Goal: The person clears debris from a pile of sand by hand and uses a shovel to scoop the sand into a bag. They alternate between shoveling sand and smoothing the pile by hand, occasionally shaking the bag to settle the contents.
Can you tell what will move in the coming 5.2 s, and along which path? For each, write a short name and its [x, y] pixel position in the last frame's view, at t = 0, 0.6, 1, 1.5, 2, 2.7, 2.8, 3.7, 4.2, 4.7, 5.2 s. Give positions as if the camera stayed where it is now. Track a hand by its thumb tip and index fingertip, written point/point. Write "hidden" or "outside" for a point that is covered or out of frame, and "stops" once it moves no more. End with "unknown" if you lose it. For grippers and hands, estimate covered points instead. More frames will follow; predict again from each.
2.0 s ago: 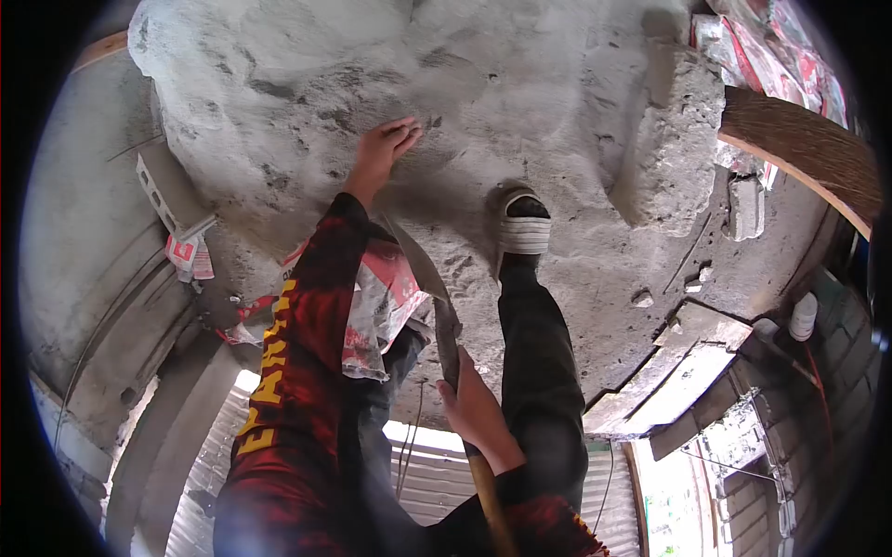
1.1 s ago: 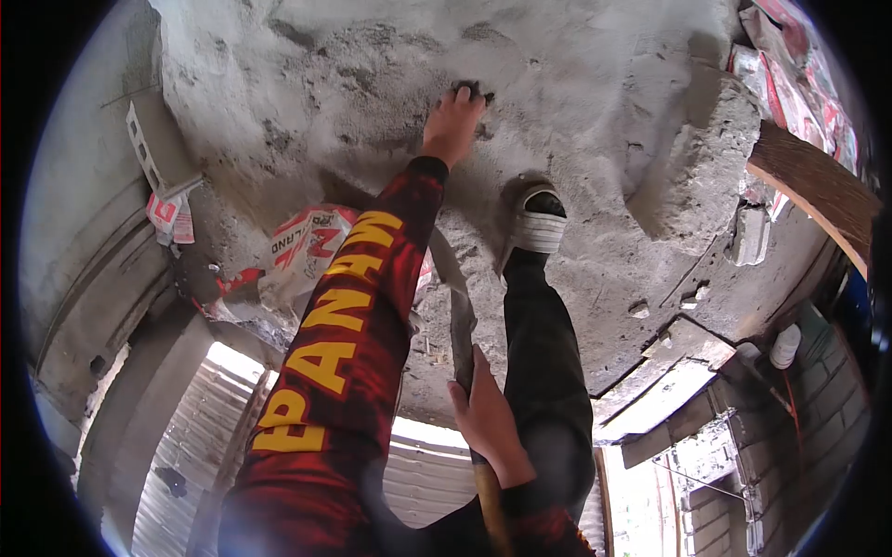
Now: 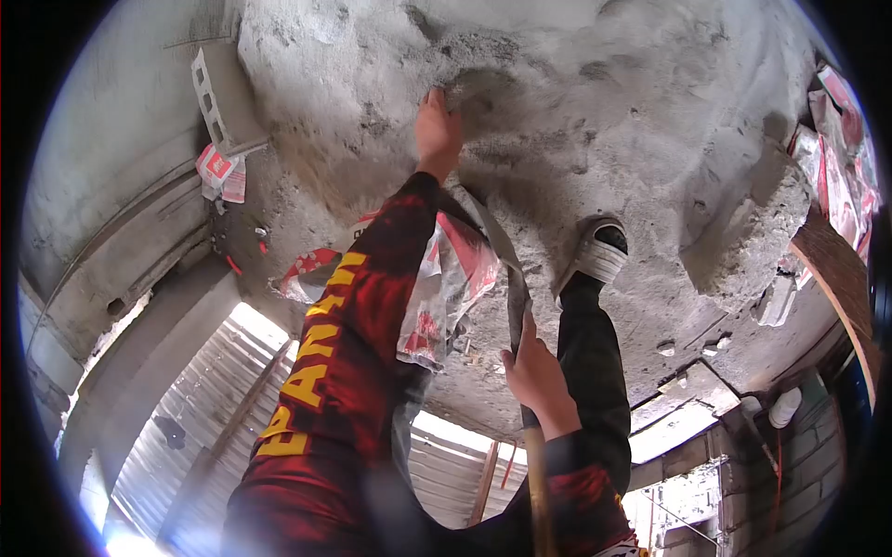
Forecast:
metal shovel with wooden handle: [519, 327] [509, 324] [509, 325] [509, 315] [508, 319] [510, 316] [511, 316] [513, 320] [507, 319] [502, 316] [499, 315]
small dark piece of debris: hidden hidden hidden hidden hidden hidden hidden [350, 150] [345, 129] hidden hidden
left hand: [457, 103]/[441, 87] [439, 84]/[420, 77] [445, 88]/[442, 79] [481, 74]/[468, 48] [471, 82]/[475, 81] [394, 88]/[337, 114] [396, 88]/[344, 114] [348, 132]/[355, 128] [341, 137]/[349, 114] [352, 135]/[347, 138] [344, 137]/[353, 140]
right hand: [505, 351]/[535, 311] [502, 350]/[522, 306] [497, 351]/[524, 303] [499, 350]/[526, 301] [497, 350]/[524, 301] [500, 346]/[526, 297] [502, 347]/[526, 296] [502, 347]/[527, 297] [495, 344]/[525, 294] [490, 344]/[521, 293] [486, 343]/[517, 293]

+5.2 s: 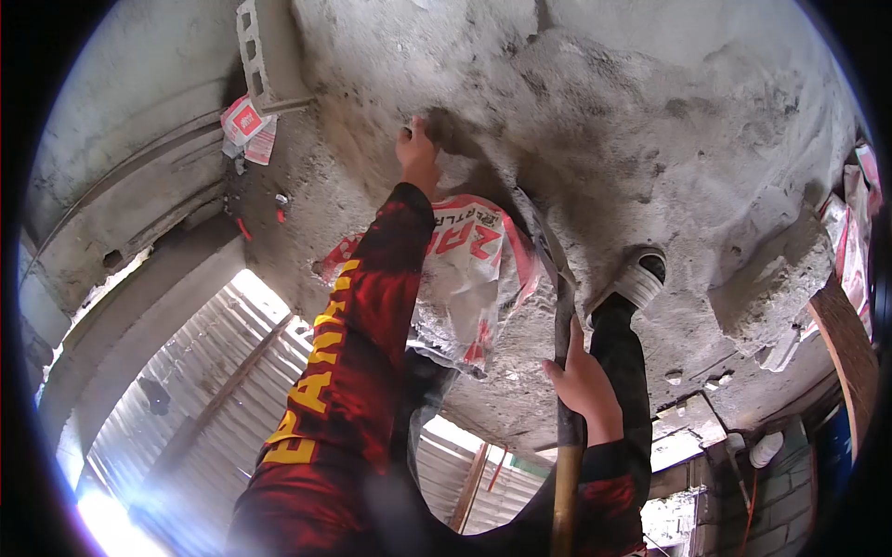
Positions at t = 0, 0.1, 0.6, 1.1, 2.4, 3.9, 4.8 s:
left hand: [415, 114]/[422, 120] [411, 113]/[421, 118] [323, 187]/[321, 180] [395, 45]/[362, 56] [356, 69]/[356, 62] [350, 88]/[363, 85] [372, 157]/[379, 147]

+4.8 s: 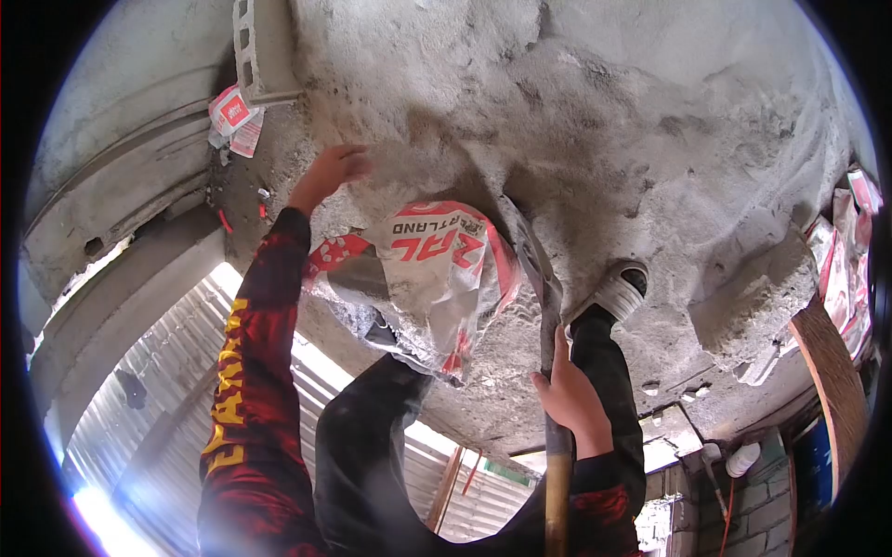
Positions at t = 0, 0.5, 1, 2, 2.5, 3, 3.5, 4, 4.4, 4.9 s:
metal shovel with wooden handle: [549, 345] [547, 345] [547, 345] [549, 347] [569, 345] [599, 340] [587, 228] [572, 234] [561, 227] [578, 215]
left hand: [358, 157]/[366, 147] [372, 149]/[368, 146] [430, 133]/[424, 131] [309, 132]/[298, 120] [677, 198]/[678, 180] [695, 181]/[700, 171] [761, 217]/[782, 182] [725, 179]/[739, 162] [759, 168]/[770, 137] [783, 168]/[798, 142]
right hand: [536, 372]/[568, 325] [536, 374]/[567, 325] [533, 374]/[567, 327] [533, 373]/[569, 334] [550, 378]/[586, 337] [580, 383]/[609, 340] [578, 382]/[595, 342] [564, 387]/[579, 357] [562, 389]/[580, 359] [594, 379]/[603, 352]

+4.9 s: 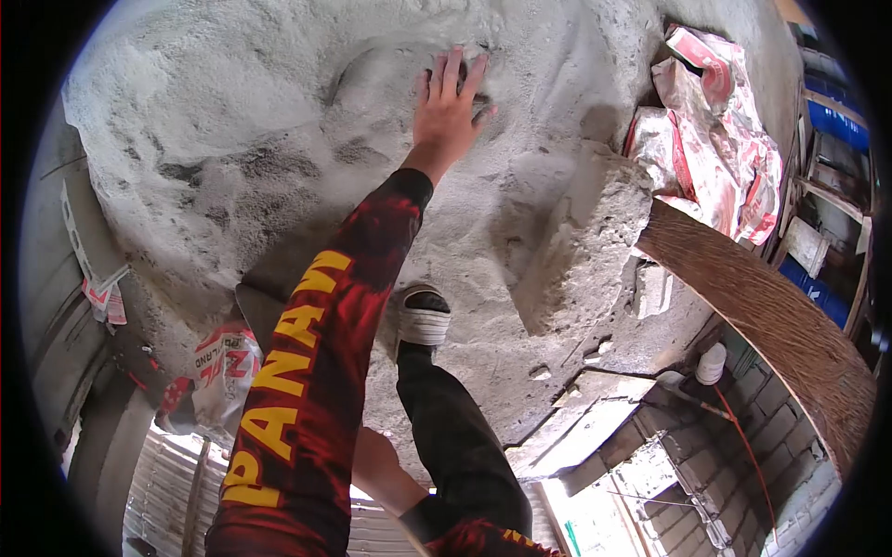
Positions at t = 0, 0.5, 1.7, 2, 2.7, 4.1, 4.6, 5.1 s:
metal shovel with wooden handle: [259, 313] [258, 309] [321, 405] [246, 316] [310, 409] [397, 486] [426, 466] [462, 362]
white and red cement bag with sand: [220, 379] [220, 379] [220, 379] [220, 379] [220, 379] [254, 387] [244, 412] [262, 384]
left hand: [490, 102]/[484, 57] [448, 111]/[460, 82] [394, 113]/[392, 102] [416, 158]/[415, 122] [347, 164]/[322, 130] [203, 433]/[216, 430] [213, 470]/[219, 471] [238, 444]/[243, 442]
right hand: [343, 437]/[347, 411] [335, 436]/[337, 401] [327, 441]/[325, 397] [328, 440]/[324, 397] [310, 452]/[317, 407] [352, 509]/[365, 505] [385, 492]/[400, 492] [419, 393]/[447, 399]

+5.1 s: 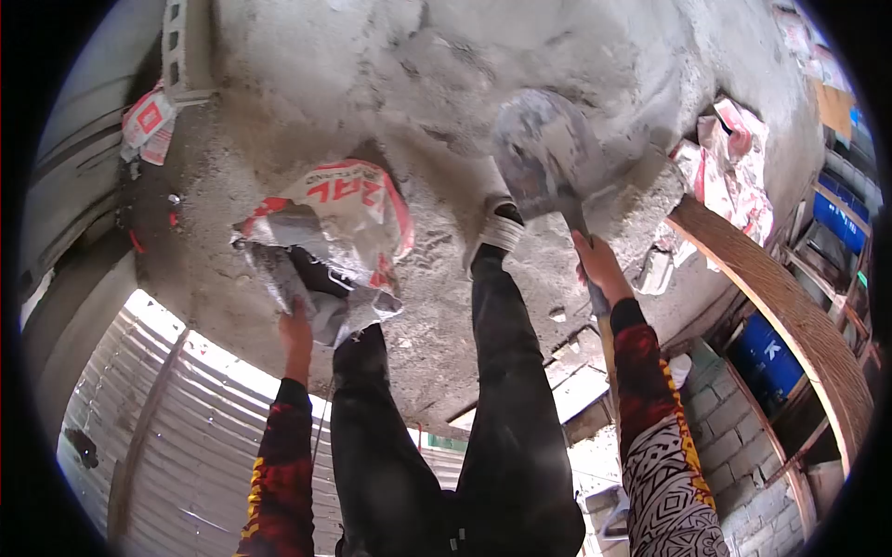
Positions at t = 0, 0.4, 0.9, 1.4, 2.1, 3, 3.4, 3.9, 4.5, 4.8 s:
metal shovel with wooden handle: [580, 234] [597, 156] [621, 173] stops
white and red cement bag with sand: [328, 248] [331, 242] [328, 247] [319, 255] [330, 264] [317, 264] [335, 254] [350, 247] [326, 234] [326, 223]
left hand: [297, 294]/[293, 299] [305, 288]/[307, 295] [306, 285]/[312, 292] [287, 305]/[280, 312] [337, 339]/[338, 340] [295, 326]/[294, 337] [276, 236]/[256, 227] [275, 267]/[267, 270] [236, 217]/[239, 206] [249, 175]/[263, 165]
right hand: [575, 230]/[578, 248] [580, 154]/[599, 172] [478, 222]/[499, 194] [360, 308]/[366, 304] [351, 325]/[371, 333] [339, 351]/[359, 337] [372, 310]/[386, 313] [423, 310]/[425, 307] [436, 270]/[441, 253] [438, 251]/[437, 228]

